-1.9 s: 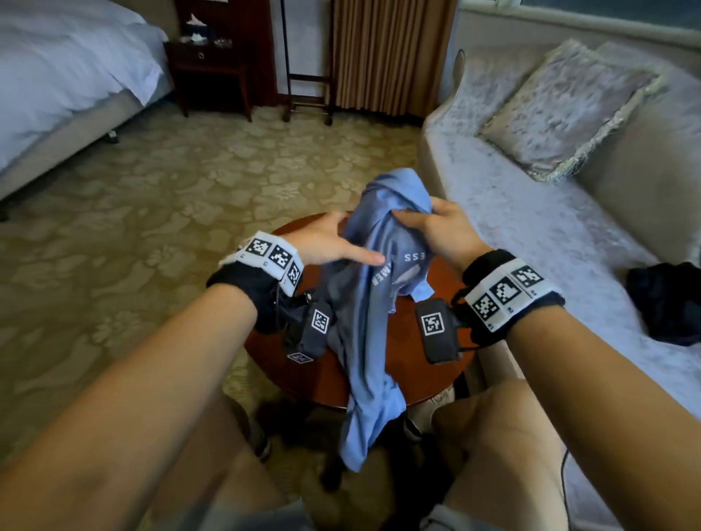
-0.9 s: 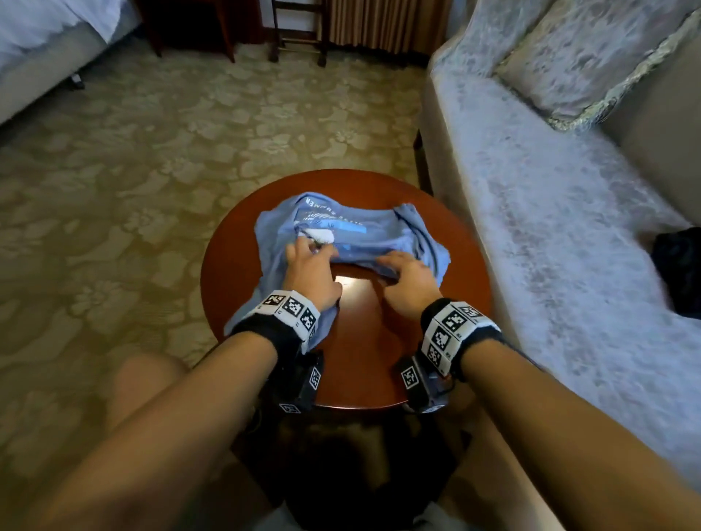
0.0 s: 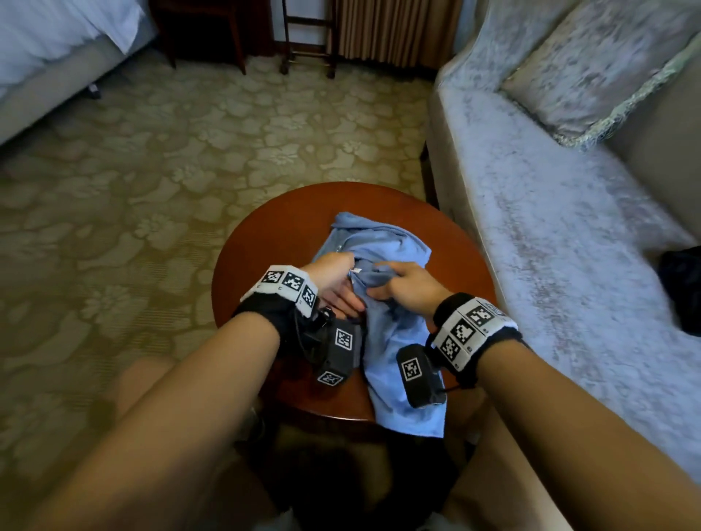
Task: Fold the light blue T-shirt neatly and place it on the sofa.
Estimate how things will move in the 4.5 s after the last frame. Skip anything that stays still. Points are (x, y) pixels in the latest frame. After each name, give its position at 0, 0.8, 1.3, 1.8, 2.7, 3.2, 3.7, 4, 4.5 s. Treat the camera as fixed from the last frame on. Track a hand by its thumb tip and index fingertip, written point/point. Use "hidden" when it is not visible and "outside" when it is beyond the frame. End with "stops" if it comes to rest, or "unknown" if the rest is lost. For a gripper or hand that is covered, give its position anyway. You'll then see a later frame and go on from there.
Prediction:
light blue T-shirt: (386, 307) (348, 400) (360, 428) (363, 395) (350, 280) (358, 303) (362, 312) (357, 321) (354, 309)
left hand: (358, 267)/(366, 299) (325, 368)/(313, 354) (305, 422)/(311, 384) (294, 308)/(279, 309) (291, 166)/(262, 132) (349, 262)/(325, 231) (357, 314)/(332, 276) (324, 289)/(312, 260) (247, 233)/(231, 230)
right hand: (375, 290)/(366, 275) (437, 315)/(425, 315) (431, 325)/(424, 336) (452, 313)/(468, 322) (411, 178)/(432, 148) (377, 267)/(399, 235) (394, 324)/(419, 276) (368, 308)/(392, 263) (294, 260)/(313, 228)

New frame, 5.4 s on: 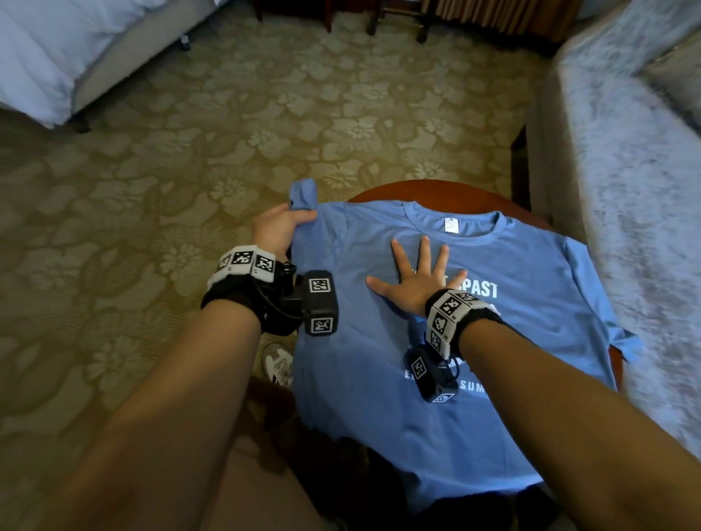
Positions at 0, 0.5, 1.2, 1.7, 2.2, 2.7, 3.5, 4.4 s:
light blue T-shirt: (438, 339) (474, 342) (445, 321) (460, 345) (446, 342) (455, 314) (463, 296) (450, 340)
left hand: (318, 219)/(316, 213) (539, 266)/(525, 242) (574, 329)/(555, 278) (470, 248)/(457, 220) (456, 302)/(429, 254) (461, 245)/(432, 206) (463, 214)/(434, 182) (365, 320)/(334, 316)
right hand: (364, 279)/(392, 243) (608, 312)/(633, 302) (619, 304)/(618, 302) (516, 257)/(518, 249) (468, 303)/(492, 269) (457, 248)/(490, 216) (459, 219)/(490, 193) (445, 308)/(464, 271)

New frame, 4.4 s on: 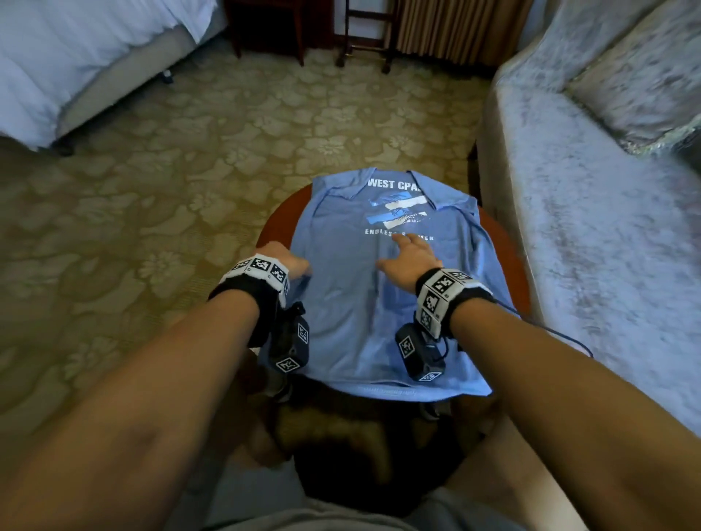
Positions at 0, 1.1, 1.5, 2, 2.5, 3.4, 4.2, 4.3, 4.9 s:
light blue T-shirt: (378, 279) (395, 288) (399, 298) (398, 310) (395, 313) (411, 289) (406, 292) (404, 292) (397, 311)
left hand: (312, 274)/(287, 273) (308, 348)/(307, 315) (333, 374)/(308, 370) (317, 352)/(307, 359) (329, 397)/(321, 386) (483, 350)/(479, 296) (467, 335)/(466, 329) (466, 343)/(465, 338) (343, 288)/(328, 284)
right hand: (378, 260)/(396, 233) (338, 303)/(333, 311) (331, 300)/(314, 347) (381, 359)/(365, 354) (363, 390)/(350, 385) (514, 359)/(511, 365) (494, 353)/(479, 357) (504, 356)/(475, 345) (465, 327)/(470, 333)

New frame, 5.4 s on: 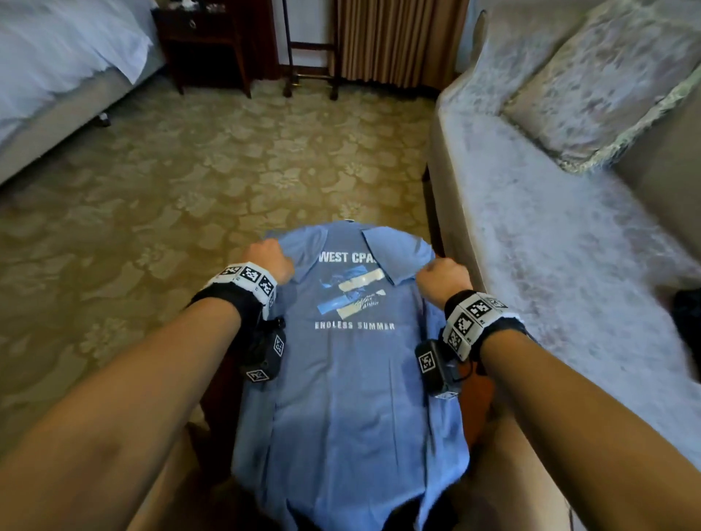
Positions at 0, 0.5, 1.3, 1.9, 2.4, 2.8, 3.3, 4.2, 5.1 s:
light blue T-shirt: (350, 361) (350, 334) (351, 384) (351, 384) (348, 359) (348, 359) (348, 365) (346, 376) (354, 416)
left hand: (282, 260)/(272, 260) (281, 209)/(270, 235) (242, 331)/(257, 324) (274, 335)/(249, 332) (276, 290)/(229, 298) (276, 356)/(241, 356) (275, 415)/(257, 417) (243, 446)/(266, 421) (245, 373)/(234, 398)
right hand: (430, 276)/(430, 279) (423, 228)/(422, 236) (473, 334)/(456, 335) (437, 330)/(456, 349) (429, 298)/(461, 314) (425, 354)/(440, 366) (421, 410)/(434, 412) (433, 456)/(413, 433) (461, 383)/(461, 392)

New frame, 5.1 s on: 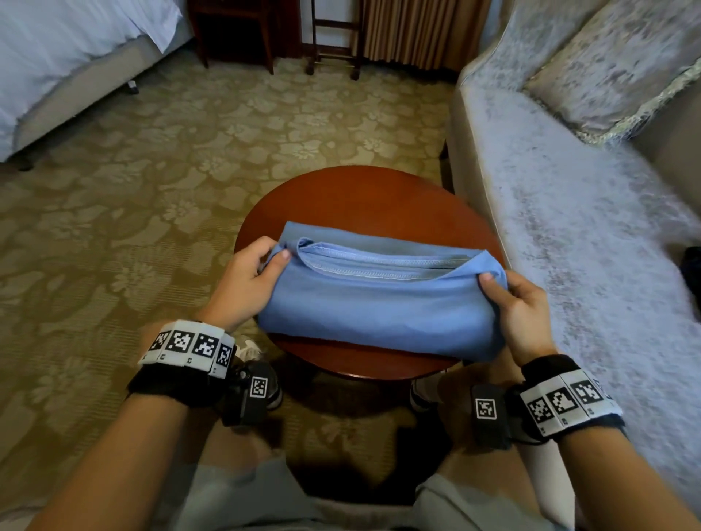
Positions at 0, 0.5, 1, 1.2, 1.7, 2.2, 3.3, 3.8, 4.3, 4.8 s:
light blue T-shirt: (381, 296) (382, 286) (371, 268) (379, 258) (376, 292) (385, 221) (389, 217) (388, 231) (387, 235) (419, 292)
left hand: (288, 250)/(277, 270) (316, 237)/(304, 246) (288, 222)/(288, 219) (321, 232)/(317, 231) (340, 228)/(326, 222) (347, 165)/(349, 149) (351, 193)/(341, 186) (383, 205)/(378, 190) (363, 208)/(338, 217) (380, 254)/(370, 262)
right hand: (479, 271)/(477, 289) (463, 246)/(477, 240) (422, 259)/(429, 239) (430, 263)/(451, 261) (426, 239)/(435, 249) (444, 181)/(441, 164) (434, 201)/(446, 211) (416, 207)/(421, 195) (413, 227)/(428, 244) (475, 279)/(479, 290)

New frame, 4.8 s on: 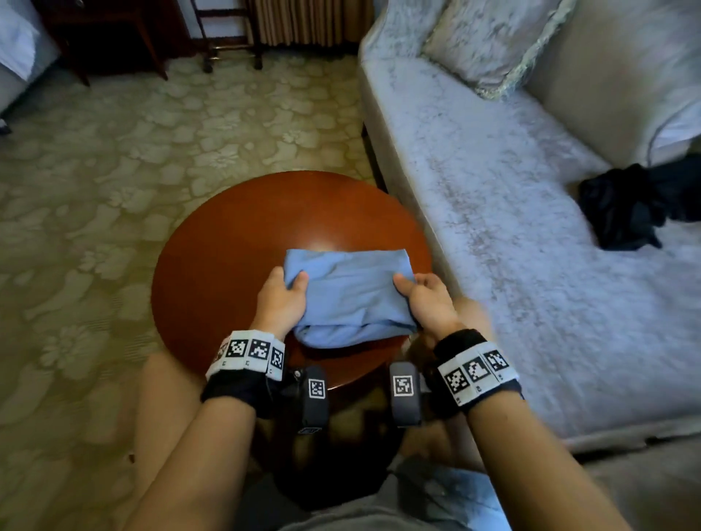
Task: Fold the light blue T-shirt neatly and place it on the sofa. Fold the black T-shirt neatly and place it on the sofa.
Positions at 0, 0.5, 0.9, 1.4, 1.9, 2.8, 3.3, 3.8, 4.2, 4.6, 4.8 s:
light blue T-shirt: (349, 296) outside outside outside outside hidden hidden hidden hidden hidden hidden
black T-shirt: (632, 205) (632, 205) (632, 205) (632, 205) (632, 205) (604, 238) (444, 189) (337, 267) (311, 302) (328, 314) (322, 298)
left hand: (301, 270)/(296, 279) outside outside outside (604, 269)/(600, 278) (608, 196)/(596, 210) (523, 23)/(461, 88) (278, 218)/(271, 209) (241, 299)/(246, 277) (193, 249)/(188, 253) (143, 206)/(156, 212)
right hand: (395, 271)/(401, 282) outside outside outside (682, 308)/(688, 314) (603, 251)/(670, 230) (586, 117)/(582, 120) (378, 97)/(361, 106) (386, 152)/(386, 166) (431, 189)/(437, 200) (418, 201)/(404, 188)

